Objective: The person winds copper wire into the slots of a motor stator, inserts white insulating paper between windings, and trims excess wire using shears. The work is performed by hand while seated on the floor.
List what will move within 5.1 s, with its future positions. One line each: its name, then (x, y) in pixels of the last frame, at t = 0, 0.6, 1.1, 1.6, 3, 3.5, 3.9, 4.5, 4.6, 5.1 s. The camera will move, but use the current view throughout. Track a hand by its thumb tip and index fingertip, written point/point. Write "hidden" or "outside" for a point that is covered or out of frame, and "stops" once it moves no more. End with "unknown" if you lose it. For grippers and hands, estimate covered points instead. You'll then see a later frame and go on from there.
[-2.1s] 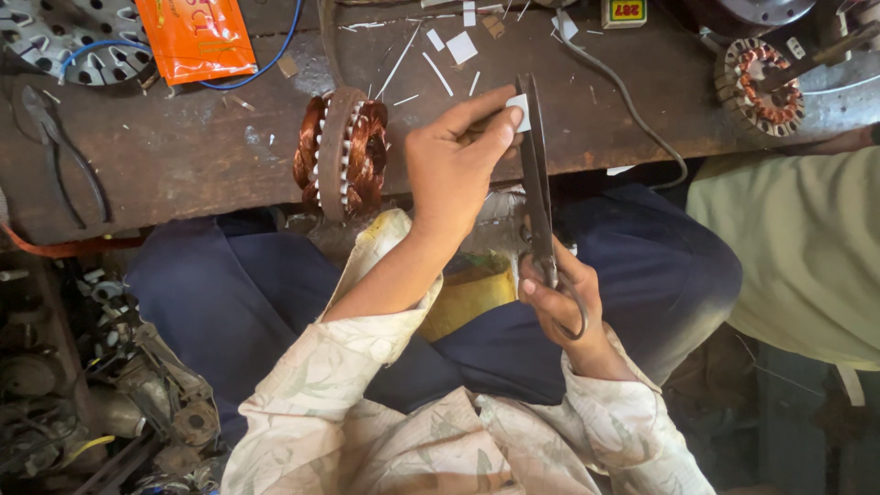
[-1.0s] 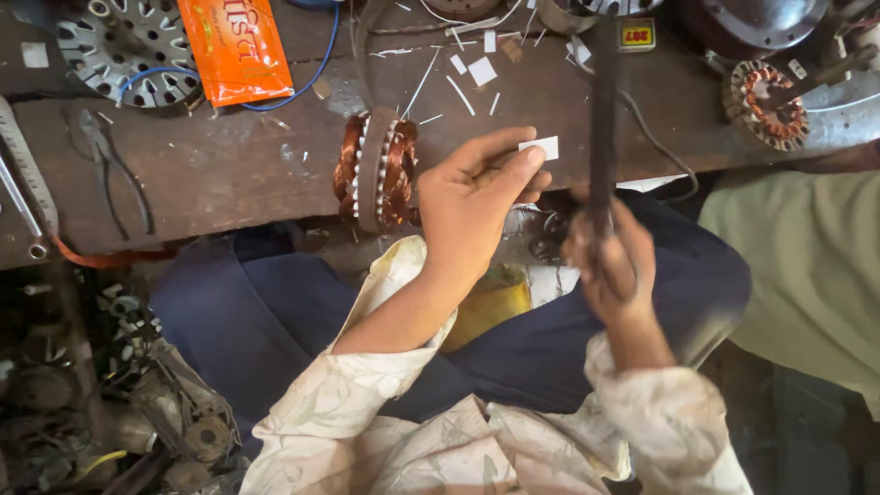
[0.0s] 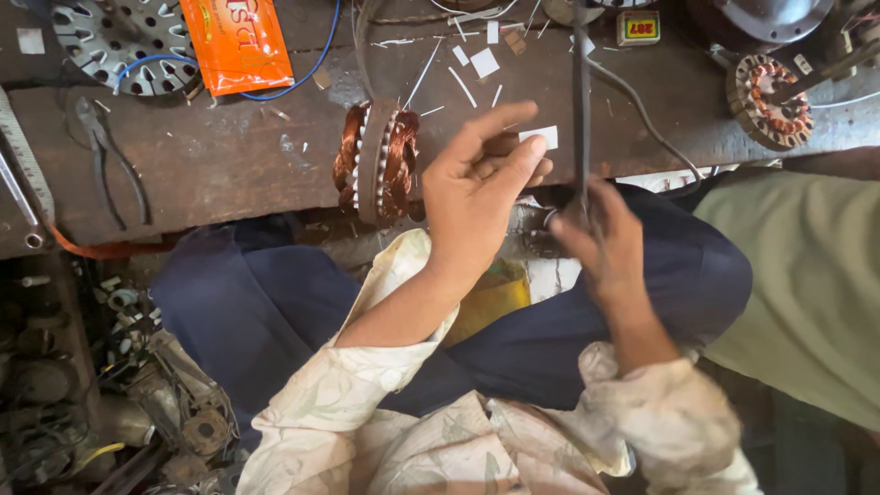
large metal shears: (582, 151) (555, 138) stops
small white insulating paper piece: (540, 139) (554, 181) (544, 225) (489, 230) hidden hidden hidden hidden hidden hidden
copper-wound motor stator: (377, 162) (377, 162) (377, 162) (377, 162) (394, 113) (401, 112) (410, 123) (409, 124) (408, 132) (395, 130)
left hand: (534, 149)/(526, 113) (542, 189)/(540, 164) (522, 226)/(528, 208) (411, 255)/(359, 203) (390, 165)/(346, 109) (393, 169)/(357, 115) (395, 181)/(366, 123) (398, 184)/(374, 114) (396, 183)/(372, 108) (376, 180)/(365, 113)
right hand: (550, 227)/(573, 181) (568, 185)/(581, 125) (546, 235)/(556, 212) (497, 232)/(502, 217) (423, 177)/(415, 148) (426, 169)/(424, 156) (427, 183)/(429, 166) (431, 199)/(418, 164) (431, 199)/(417, 165) (438, 195)/(414, 162)

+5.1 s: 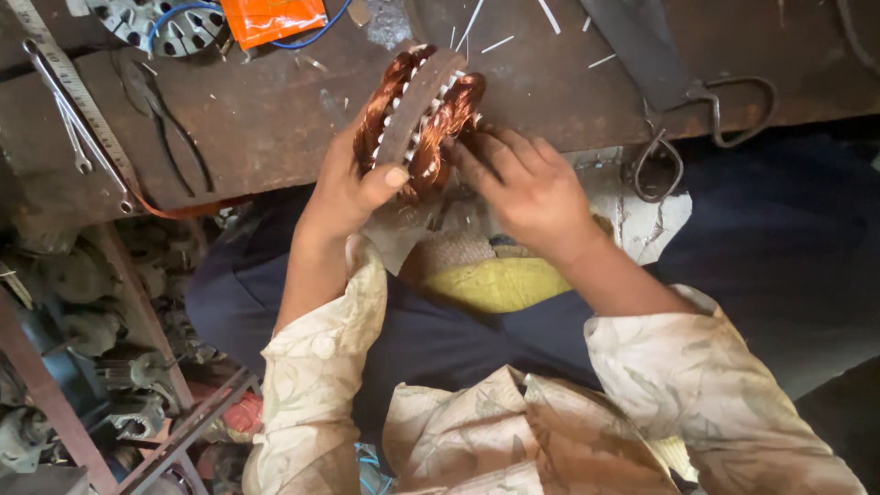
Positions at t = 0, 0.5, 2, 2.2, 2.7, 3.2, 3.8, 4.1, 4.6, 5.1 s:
copper-wound motor stator: (418, 121) (406, 131) (548, 175) (536, 163) (433, 208) (374, 199) (397, 216) (399, 212) (410, 200) (393, 199)
left hand: (402, 176)/(403, 80) (403, 173)/(391, 74) (482, 149)/(480, 88) (495, 134)/(490, 76) (480, 154)/(468, 116) (373, 201)/(405, 75) (411, 215)/(422, 107) (393, 201)/(415, 100) (435, 209)/(413, 102) (381, 169)/(416, 90)
right hand: (487, 181)/(457, 144) (468, 195)/(467, 141) (718, 149)/(608, 101) (671, 156)/(600, 112) (472, 260)/(518, 199) (460, 152)/(477, 75) (514, 163)/(496, 114) (501, 130)/(493, 99) (528, 131)/(521, 93) (552, 87)/(543, 55)

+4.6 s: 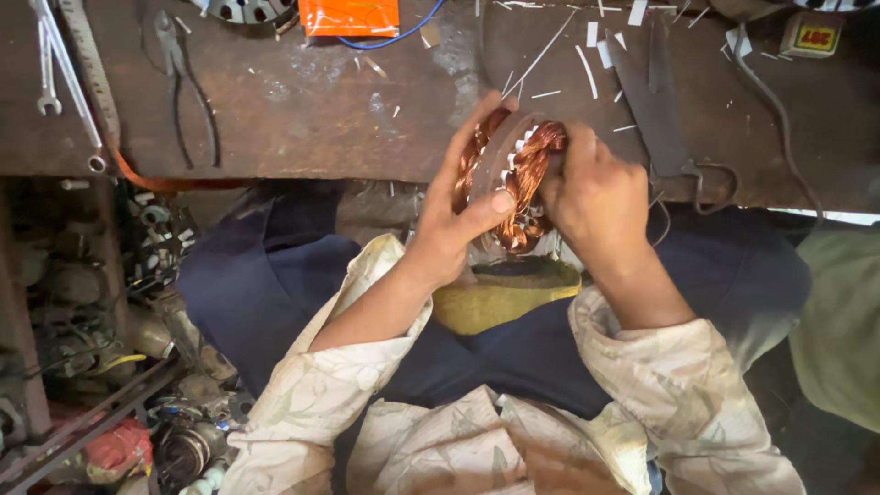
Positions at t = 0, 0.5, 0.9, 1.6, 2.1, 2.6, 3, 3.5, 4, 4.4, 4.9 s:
copper-wound motor stator: (510, 180) (513, 171) (516, 164) (538, 160) (537, 163) (536, 160) (537, 152) (616, 175) (624, 169) (624, 102) (565, 97)
left hand: (508, 198)/(492, 103) (462, 152)/(486, 95) (469, 146)/(494, 81) (500, 131)/(512, 73) (509, 132)/(518, 82) (474, 123)/(509, 78) (484, 123)/(513, 75) (556, 156)/(548, 98) (542, 140)/(543, 90) (551, 222)/(559, 162) (536, 215)/(527, 199)
right hand: (562, 156)/(569, 122) (618, 120)/(600, 95) (548, 152)/(558, 115) (574, 147)/(572, 126) (572, 139)/(572, 141) (562, 150)/(585, 101) (566, 124)/(577, 124) (590, 142)/(592, 113) (594, 145)/(598, 112) (663, 104)/(654, 96) (612, 103)/(632, 97)

